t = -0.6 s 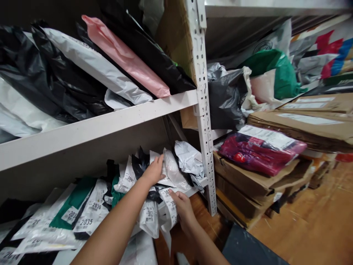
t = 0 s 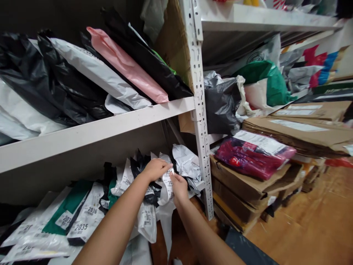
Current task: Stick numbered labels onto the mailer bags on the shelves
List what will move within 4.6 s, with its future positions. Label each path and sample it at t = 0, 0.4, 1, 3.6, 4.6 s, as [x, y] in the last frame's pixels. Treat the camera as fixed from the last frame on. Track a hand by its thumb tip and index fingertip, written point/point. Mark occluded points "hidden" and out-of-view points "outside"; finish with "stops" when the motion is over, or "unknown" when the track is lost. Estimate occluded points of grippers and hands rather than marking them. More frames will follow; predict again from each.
long white label backing strip: [167, 208] [167, 211] [184, 221] [179, 210] [206, 220]
white label numbered 3021: [169, 174] [168, 181] hidden hidden [170, 170]
white label numbered 3022: [170, 184] [170, 195] [176, 189] [180, 184] [182, 173]
white label numbered 3023: hidden hidden [180, 202] [182, 195] [200, 187]
white label numbered 3024: hidden hidden [183, 213] hidden [203, 199]
left hand: [172, 165]/[167, 172] [171, 168]/[169, 170] [177, 174]/[176, 167] [177, 171]/[177, 172] [189, 191]/[194, 181]
right hand: [169, 172]/[169, 174] [169, 173]/[168, 180] [177, 192]/[182, 197] [180, 178]/[179, 185] [200, 189]/[194, 188]

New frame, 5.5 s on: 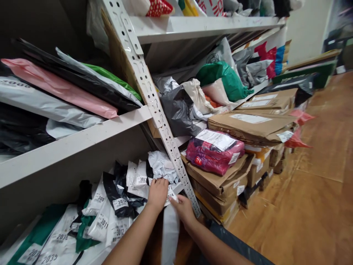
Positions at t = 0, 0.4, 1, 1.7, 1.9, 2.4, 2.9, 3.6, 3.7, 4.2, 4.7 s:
long white label backing strip: [171, 225] [176, 224] [182, 201] [180, 199] [179, 201] [173, 200] [166, 209] [153, 210] [150, 223] [153, 223] [152, 228]
white label numbered 3024: [174, 198] hidden hidden [170, 179] [167, 182] [170, 178] [169, 187] [173, 169] [175, 164] [159, 171] [159, 169]
left hand: [166, 187]/[167, 185] [165, 185]/[167, 182] [161, 172]/[168, 168] [169, 179]/[169, 176] [169, 183]/[169, 190] [168, 177]/[169, 179] [166, 179]/[161, 193] [154, 172]/[154, 179] [156, 174]/[153, 172] [154, 182]/[154, 182] [154, 180]/[155, 181]
right hand: [169, 196]/[171, 202] [169, 217]/[168, 217] [172, 191]/[167, 172] [170, 184]/[170, 182] [169, 188]/[169, 182] [173, 176]/[173, 174] [170, 179]/[171, 182] [175, 167]/[177, 167] [174, 163]/[177, 160] [163, 167]/[159, 165] [169, 178]/[159, 171]

